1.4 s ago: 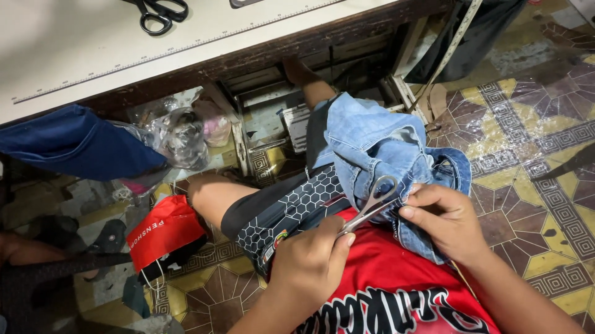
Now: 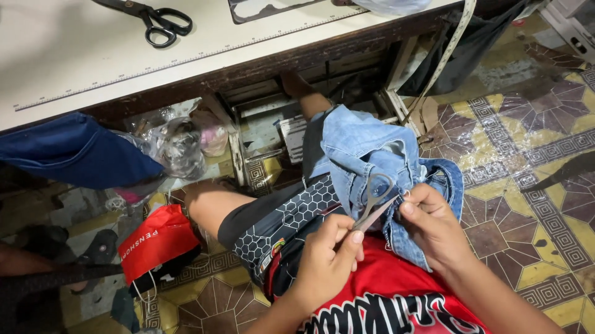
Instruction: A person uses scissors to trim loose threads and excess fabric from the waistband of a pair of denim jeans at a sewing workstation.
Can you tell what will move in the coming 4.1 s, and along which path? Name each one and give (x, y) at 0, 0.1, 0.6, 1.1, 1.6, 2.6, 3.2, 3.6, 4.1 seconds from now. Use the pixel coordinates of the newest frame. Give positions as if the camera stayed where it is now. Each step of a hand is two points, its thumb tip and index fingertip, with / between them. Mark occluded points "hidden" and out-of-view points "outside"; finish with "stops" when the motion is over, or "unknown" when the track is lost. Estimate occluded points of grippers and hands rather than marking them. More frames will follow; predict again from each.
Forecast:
small silver scissors: (366, 217) (366, 217) (365, 221) (337, 196) (352, 176) (351, 191) (344, 189) stops
light blue denim jeans: (383, 172) (384, 172) (383, 173) (377, 177) (386, 179) (388, 183) (388, 183) (388, 178) (394, 180)
left hand: (358, 233)/(356, 234) (357, 230)/(358, 236) (365, 223)/(363, 231) (348, 208)/(347, 202) (369, 187)/(360, 186) (340, 181)/(360, 195) (336, 180)/(354, 191) (340, 179)/(351, 189) (343, 181)/(354, 192)
right hand: (403, 206)/(411, 209) (402, 204)/(410, 208) (393, 202)/(397, 205) (403, 200)/(400, 195) (468, 197)/(457, 193) outside/(591, 155) (452, 235)/(448, 206) (453, 247)/(454, 190) (461, 224)/(455, 219)

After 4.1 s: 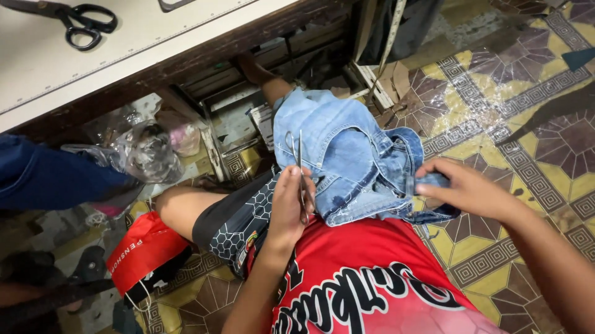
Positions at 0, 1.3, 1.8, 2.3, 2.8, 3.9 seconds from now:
small silver scissors: (300, 173) (305, 177) (304, 178) (322, 169) (332, 197) (326, 188)
left hand: (297, 167)/(310, 176) (315, 188)/(312, 185) (315, 189)/(312, 188) (321, 191)/(314, 179) (327, 208)/(323, 209) (320, 208)/(320, 207)
right hand: (420, 191)/(416, 187) (417, 202)/(398, 173) (426, 179)/(418, 168) (402, 225)/(404, 216) (402, 225)/(392, 226) (416, 214)/(399, 212)

